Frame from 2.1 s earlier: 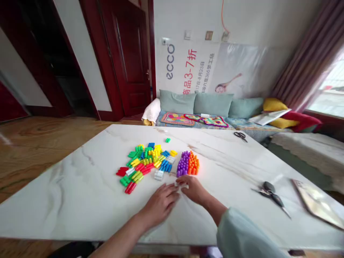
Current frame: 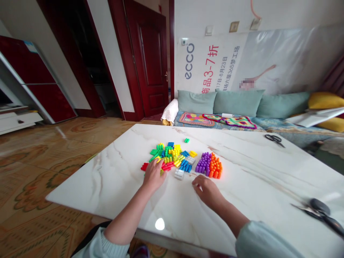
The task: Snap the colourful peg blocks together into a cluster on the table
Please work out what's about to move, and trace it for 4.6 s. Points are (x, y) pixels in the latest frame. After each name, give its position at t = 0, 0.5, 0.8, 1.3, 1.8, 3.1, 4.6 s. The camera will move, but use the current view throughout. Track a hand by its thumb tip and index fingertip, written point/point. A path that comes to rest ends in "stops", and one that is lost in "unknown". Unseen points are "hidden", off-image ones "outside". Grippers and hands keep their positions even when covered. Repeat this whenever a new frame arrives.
lime green peg block: (160, 173) (160, 173) (160, 168) (181, 179) (191, 181) (200, 175) (200, 175)
red peg block: (168, 166) (168, 166) (168, 166) (168, 166) (168, 166) (168, 166) (172, 173)
left hand: (164, 170)/(165, 160) (161, 176)/(161, 166) (160, 171)/(163, 164) (185, 183)/(183, 177) (190, 187)/(190, 179) (155, 160)/(159, 151) (176, 158)/(176, 157)
right hand: (197, 185)/(192, 187) (197, 190)/(191, 189) (196, 189)/(191, 188) (188, 184)/(187, 175) (197, 185)/(191, 183) (195, 194)/(191, 188) (193, 192)/(190, 182)

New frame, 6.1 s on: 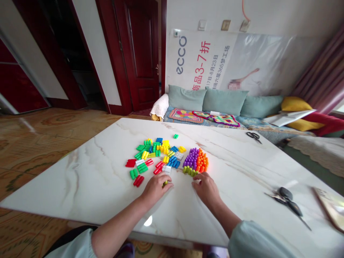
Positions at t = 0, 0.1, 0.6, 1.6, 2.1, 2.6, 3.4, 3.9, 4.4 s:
lime green peg block: hidden hidden hidden (166, 197) (162, 190) (154, 186) (167, 179) (174, 181) (185, 176)
left hand: (172, 184)/(172, 184) (172, 184)/(172, 184) (172, 184)/(172, 184) (178, 178)/(177, 173) (171, 169)/(173, 173) (155, 166)/(166, 174) (163, 168)/(171, 170) (171, 174)/(178, 174) (174, 177)/(175, 171)
right hand: (196, 183)/(193, 180) (194, 183)/(192, 179) (192, 182)/(190, 176) (176, 188)/(171, 184) (198, 178)/(194, 176) (199, 178)/(200, 174) (192, 174)/(190, 172) (179, 185)/(174, 181) (190, 178)/(186, 176)

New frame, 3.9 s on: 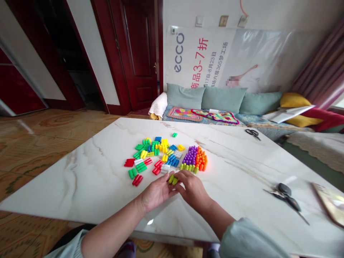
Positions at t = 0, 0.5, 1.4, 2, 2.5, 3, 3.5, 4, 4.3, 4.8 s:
lime green peg block: (173, 180) (184, 174) (184, 170) stops
lime green peg block: (150, 154) (150, 154) (150, 154) (150, 154) (151, 157) (152, 162) (167, 164) (181, 181) (192, 180) (191, 175)
left hand: (170, 173)/(177, 173) (172, 176)/(173, 170) (180, 182)/(182, 170) (149, 157)/(154, 151) (153, 162)/(156, 155) (152, 165)/(155, 159) (167, 166)/(172, 162) (177, 185)/(180, 178) (175, 187)/(180, 178) (174, 186)/(179, 180)
right hand: (177, 183)/(173, 180) (189, 176)/(185, 174) (187, 183)/(182, 173) (179, 191)/(175, 191) (176, 195)/(174, 196) (176, 195)/(173, 195) (179, 182)/(175, 169) (186, 184)/(182, 181) (197, 181)/(192, 179) (192, 187)/(190, 185)

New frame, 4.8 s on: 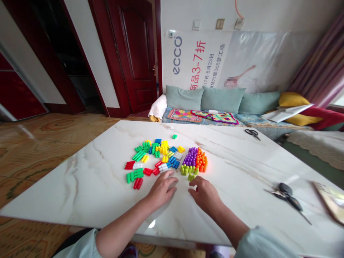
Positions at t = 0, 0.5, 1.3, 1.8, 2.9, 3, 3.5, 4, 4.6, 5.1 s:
lime green peg block: hidden hidden hidden hidden (171, 172) (174, 174) (182, 178) (202, 180) (196, 175) (196, 173)
white peg block: (163, 167) (163, 167) (165, 171) (162, 182) hidden hidden hidden hidden (155, 177) (155, 177)
blue peg block: hidden hidden (169, 167) (167, 179) hidden hidden hidden hidden hidden hidden
left hand: (175, 188)/(179, 182) (175, 188)/(180, 182) (172, 157)/(173, 154) (167, 149)/(173, 147) (171, 165)/(171, 164) (172, 171)/(173, 169) (177, 182)/(177, 174) (168, 179)/(174, 174) (175, 182)/(177, 176) (173, 179)/(176, 169)
right hand: (193, 189)/(191, 187) (190, 188)/(188, 179) (182, 193)/(179, 191) (178, 200)/(176, 198) (173, 181)/(178, 170) (174, 174)/(175, 171) (178, 180)/(180, 184) (205, 184)/(202, 180) (201, 181)/(201, 183) (191, 182)/(190, 182)

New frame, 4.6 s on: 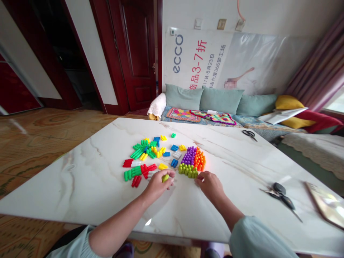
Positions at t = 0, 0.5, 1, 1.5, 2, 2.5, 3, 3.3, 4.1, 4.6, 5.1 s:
lime green peg block: (166, 178) (170, 179) (180, 180) (180, 182) (185, 173) stops
white peg block: (152, 174) (152, 174) (152, 174) (152, 174) (152, 174) (152, 174) (152, 174) (152, 174) (152, 174) (160, 173) (162, 163)
red peg block: (137, 181) (137, 181) (137, 181) (137, 181) (137, 181) (137, 181) (137, 181) (137, 181) (148, 177) hidden hidden
green peg block: (137, 171) (137, 171) (137, 171) (137, 171) (137, 171) (137, 171) (137, 171) (137, 171) (145, 169) (147, 168) (150, 166)
yellow peg block: (163, 167) (163, 167) (163, 167) (163, 167) (163, 167) (163, 167) (163, 167) (163, 167) (168, 166) stops
red peg block: (152, 168) (152, 168) (152, 168) (152, 168) (152, 168) (152, 168) (152, 168) (154, 167) (158, 166) (163, 166) (163, 166)
left hand: (173, 180)/(175, 175) (171, 177)/(174, 168) (179, 179)/(183, 177) (177, 184)/(181, 179) (177, 176)/(177, 172) (181, 181)/(185, 179) (179, 185)/(186, 182) (169, 180)/(175, 178) (146, 175)/(145, 163) (161, 175)/(162, 163) (165, 166)/(166, 161)
right hand: (199, 180)/(198, 182) (189, 181)/(188, 181) (181, 182)/(176, 181) (185, 186)/(182, 181) (181, 200)/(179, 198) (189, 192)/(189, 188) (188, 192)/(188, 183) (188, 192)/(189, 186) (186, 192)/(186, 185) (185, 193)/(184, 187) (183, 192)/(182, 186)

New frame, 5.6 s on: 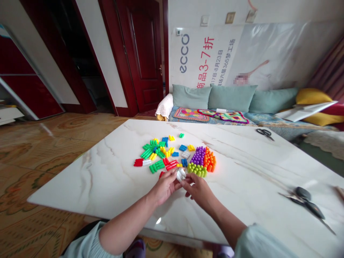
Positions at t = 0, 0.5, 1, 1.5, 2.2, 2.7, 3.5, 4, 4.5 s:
white peg block: (181, 174) (187, 176) (186, 177) (185, 180) (183, 179) (181, 177) (184, 181) stops
small green peg block: (181, 135) (181, 135) (181, 135) (181, 135) (181, 135) (181, 135) (181, 135) (181, 135) (190, 141)
left hand: (180, 171)/(183, 168) (189, 182)/(190, 172) (195, 192)/(192, 174) (195, 195)/(193, 184) (154, 152)/(154, 144) (161, 146)/(158, 144) (176, 142)/(173, 137) (181, 136)/(177, 139) (195, 144)/(192, 142)
right hand: (182, 182)/(181, 180) (189, 180)/(188, 179) (192, 180)/(187, 179) (190, 182)/(185, 180) (187, 187)/(183, 174) (184, 197)/(179, 188) (179, 217)/(180, 211) (176, 221)/(179, 213) (177, 223)/(180, 213)

